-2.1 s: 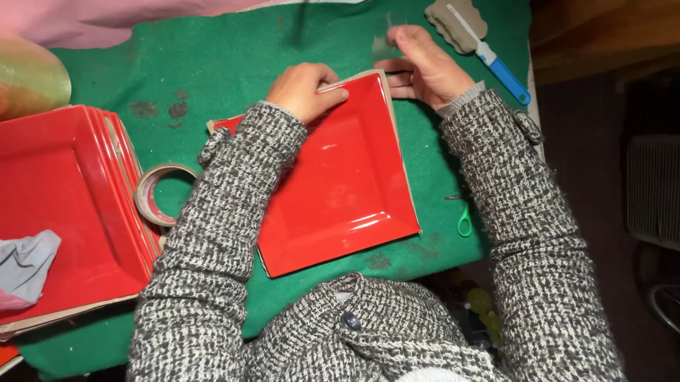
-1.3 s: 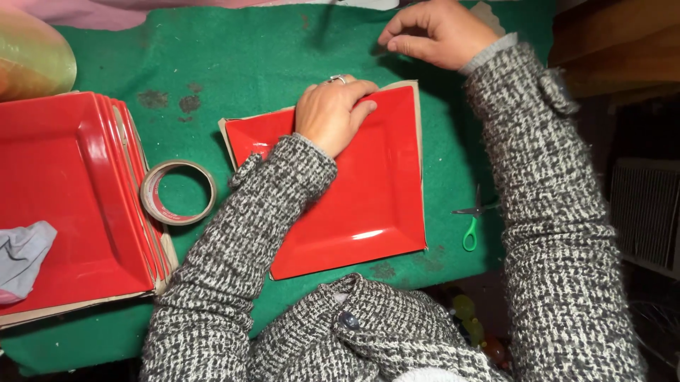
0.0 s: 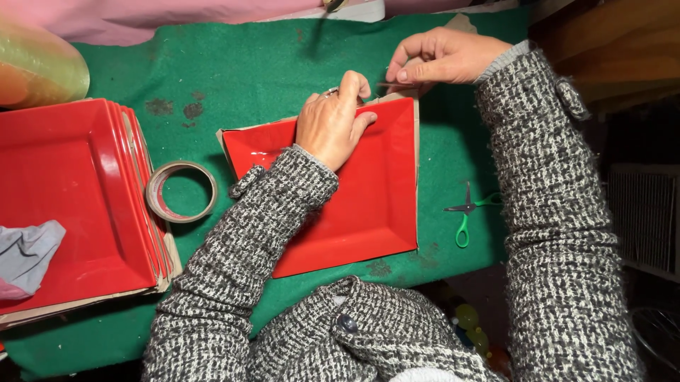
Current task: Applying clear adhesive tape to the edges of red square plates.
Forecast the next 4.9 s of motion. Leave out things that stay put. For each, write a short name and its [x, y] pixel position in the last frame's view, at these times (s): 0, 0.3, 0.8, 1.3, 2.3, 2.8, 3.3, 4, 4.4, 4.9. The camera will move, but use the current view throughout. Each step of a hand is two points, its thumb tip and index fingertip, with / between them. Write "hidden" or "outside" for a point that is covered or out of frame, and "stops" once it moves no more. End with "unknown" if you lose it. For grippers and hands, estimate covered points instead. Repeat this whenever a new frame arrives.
strip of clear tape: [393, 87] [391, 81] [384, 75] [387, 65] [379, 76] [387, 86] [383, 90] [380, 102] [381, 100] [375, 105]
left hand: [373, 116]/[360, 88] [372, 115]/[358, 89] [364, 107]/[350, 90] [364, 115]/[354, 97] [368, 129]/[359, 101] [376, 131]/[366, 105] [376, 132]/[363, 105] [368, 128]/[361, 60] [371, 129]/[365, 53] [365, 124]/[368, 62]
right hand: [400, 76]/[392, 80] [396, 67]/[392, 70] [382, 59]/[378, 64] [388, 55]/[383, 51] [382, 68]/[379, 66] [390, 71]/[381, 80] [390, 80]/[379, 88] [385, 98]/[375, 95] [385, 88]/[385, 92] [377, 103]/[373, 99]

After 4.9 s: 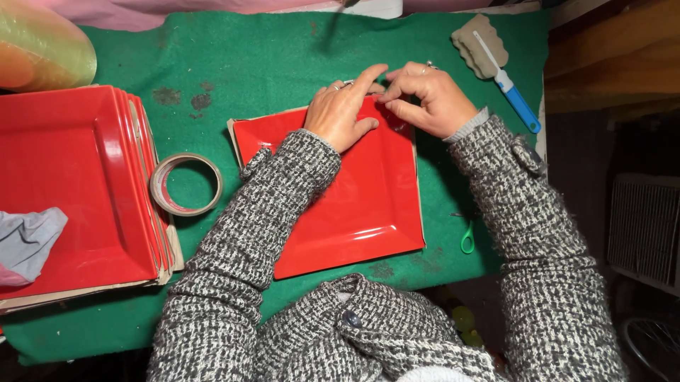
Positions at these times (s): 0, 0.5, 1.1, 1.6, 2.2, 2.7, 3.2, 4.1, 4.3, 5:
red square plate with cardboard backing: [335, 185] [336, 185] [332, 183] [334, 188] [335, 191] [339, 189] [312, 176] stops
roll of clear tape: [186, 185] [186, 185] [186, 185] [186, 185] [186, 185] [186, 185] [186, 185] [186, 185] [154, 158] [298, 249]
left hand: [375, 125]/[382, 63] [375, 125]/[375, 88] [379, 100]/[372, 96] [374, 116]/[372, 100] [372, 121]/[365, 98] [376, 124]/[363, 103] [262, 184]/[243, 171] [194, 227]/[171, 216] [156, 177]/[148, 168] [286, 278]/[289, 257]
right hand: [389, 105]/[385, 100] [389, 122]/[380, 114] [390, 157]/[379, 133] [389, 158]/[384, 128] [389, 116]/[390, 93] [380, 113]/[411, 110] [412, 158]/[426, 134] [351, 274]/[352, 262] [350, 267]/[356, 258] [320, 304]/[318, 233]

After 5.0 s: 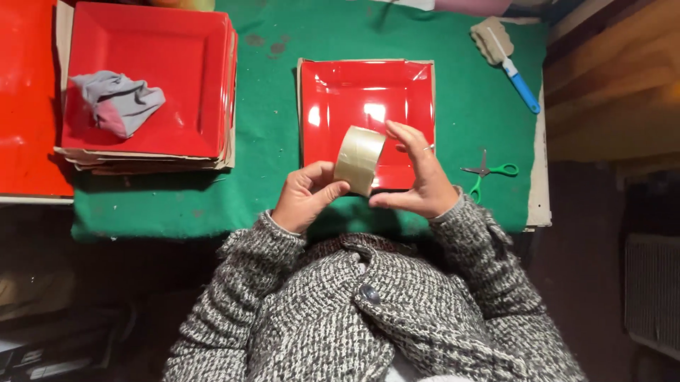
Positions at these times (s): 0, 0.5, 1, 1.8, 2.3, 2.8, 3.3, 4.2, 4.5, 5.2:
roll of clear tape: [359, 160] [374, 176] [372, 178] [369, 186] [379, 178] [379, 205] [379, 185] [374, 161] [373, 156] [383, 152]
left hand: [344, 185]/[348, 172] [362, 176]/[366, 159] [362, 181]/[364, 171] [367, 190]/[358, 171] [374, 188]/[366, 179] [382, 181]/[378, 177] [384, 182]/[378, 169] [378, 145]/[369, 140] [374, 134]/[364, 130] [386, 130]/[371, 126]
right hand: [372, 206]/[389, 123] [376, 213]/[383, 144] [376, 216]/[381, 145] [374, 222]/[374, 152] [380, 203]/[379, 155] [382, 188]/[366, 181] [358, 221]/[372, 143] [361, 183]/[374, 135] [366, 191]/[389, 129] [486, 208]/[505, 172]

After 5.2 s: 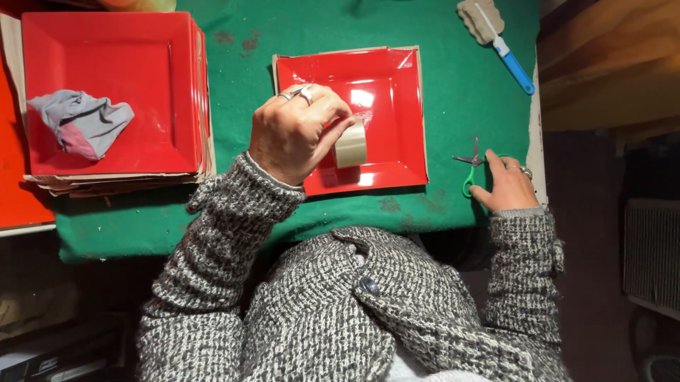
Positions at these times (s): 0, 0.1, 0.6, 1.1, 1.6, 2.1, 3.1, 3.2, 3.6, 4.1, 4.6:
roll of clear tape: [351, 143] [350, 141] [343, 143] [340, 148] [338, 142] [336, 137] [331, 138] [333, 137] [338, 129] [342, 132] [346, 134]
green-handled scissors: [475, 164] [472, 165] [491, 167] [375, 139] [369, 136] [370, 138] [357, 140] [357, 140] [362, 138] [384, 139] [463, 155]
strip of clear tape: hidden hidden hidden hidden hidden [299, 112] [318, 109] [310, 90] [334, 44] [336, 46] [334, 54]
left hand: [354, 119]/[337, 117] [355, 118]/[339, 114] [351, 119]/[336, 112] [346, 121]/[331, 116] [339, 122]/[325, 116] [294, 110]/[288, 111] [317, 116]/[306, 110] [312, 109]/[298, 101] [336, 128]/[300, 64] [338, 126]/[313, 71] [336, 132]/[310, 81]
right hand: [474, 190]/[491, 151] [474, 190]/[491, 151] [497, 187]/[509, 168] [397, 166]/[399, 128] [398, 148]/[399, 131] [395, 147]/[396, 132] [387, 163]/[385, 130] [387, 163]/[386, 130] [391, 162]/[391, 131] [391, 174]/[398, 134] [466, 180]/[475, 169]

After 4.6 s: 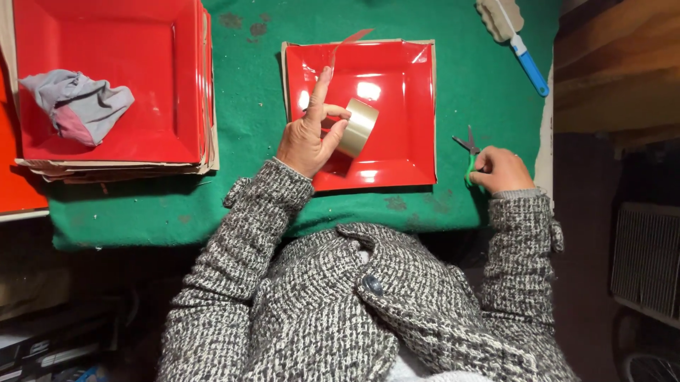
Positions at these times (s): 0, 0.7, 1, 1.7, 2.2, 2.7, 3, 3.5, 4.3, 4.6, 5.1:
roll of clear tape: [356, 127] [347, 127] [345, 127] [342, 127] [343, 130] [334, 138] [314, 102] outside outside stops
green-handled scissors: [473, 154] [465, 142] stops
strip of clear tape: [348, 41] [334, 44] [327, 46] [342, 62] [336, 83] [330, 103] [256, 79] [237, 98] [289, 132] [310, 132] [431, 98]
left hand: [345, 124]/[322, 70] [340, 127]/[315, 74] [342, 132]/[314, 73] [340, 130]/[323, 86] [334, 146]/[349, 130] [328, 148]/[311, 108] [265, 126]/[233, 88] [227, 130]/[213, 116] [268, 145]/[269, 132] [281, 156]/[286, 144] [290, 169]/[273, 130]
right hand: [472, 178]/[483, 167] [370, 126]/[370, 123] [366, 136]/[368, 127] [363, 133]/[364, 125] [380, 147]/[362, 133] [378, 135]/[360, 124] [362, 97]/[348, 79] outside [324, 120]/[293, 89] [331, 133]/[328, 85] [405, 138]/[452, 92]

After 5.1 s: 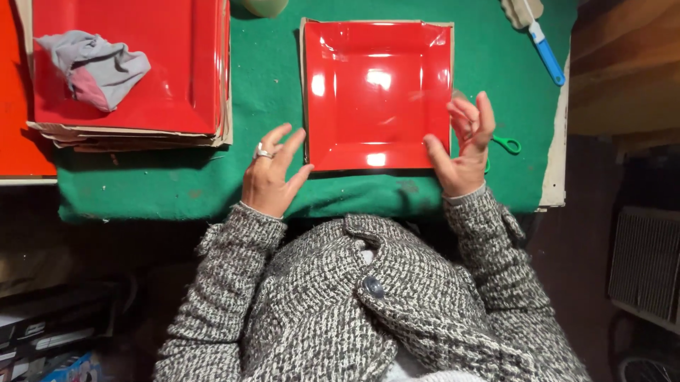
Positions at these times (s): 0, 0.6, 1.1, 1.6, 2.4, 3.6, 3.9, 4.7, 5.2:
red square plate with cardboard backing: [378, 95] [377, 90] [379, 89] [392, 79] [395, 82] [396, 64] [398, 73] [397, 83] [388, 85]
strip of clear tape: [459, 101] [394, 120] [392, 116] [415, 81] outside [447, 60] [336, 82] [353, 71] [373, 76]
left hand: [308, 165]/[295, 125] [328, 161]/[337, 149] [341, 159]/[346, 149] [344, 131]/[354, 124] [361, 84]/[319, 44] [336, 22]/[318, 20] [340, 23]/[320, 21] [356, 81]/[321, 41] [357, 83]/[328, 42]
right hand: [427, 140]/[482, 97] [406, 166]/[391, 140] [391, 172]/[386, 140] [431, 130]/[432, 90] [453, 83]/outside [471, 105]/[532, 14] [367, 111]/[319, 28] [357, 79]/outside [364, 54]/outside

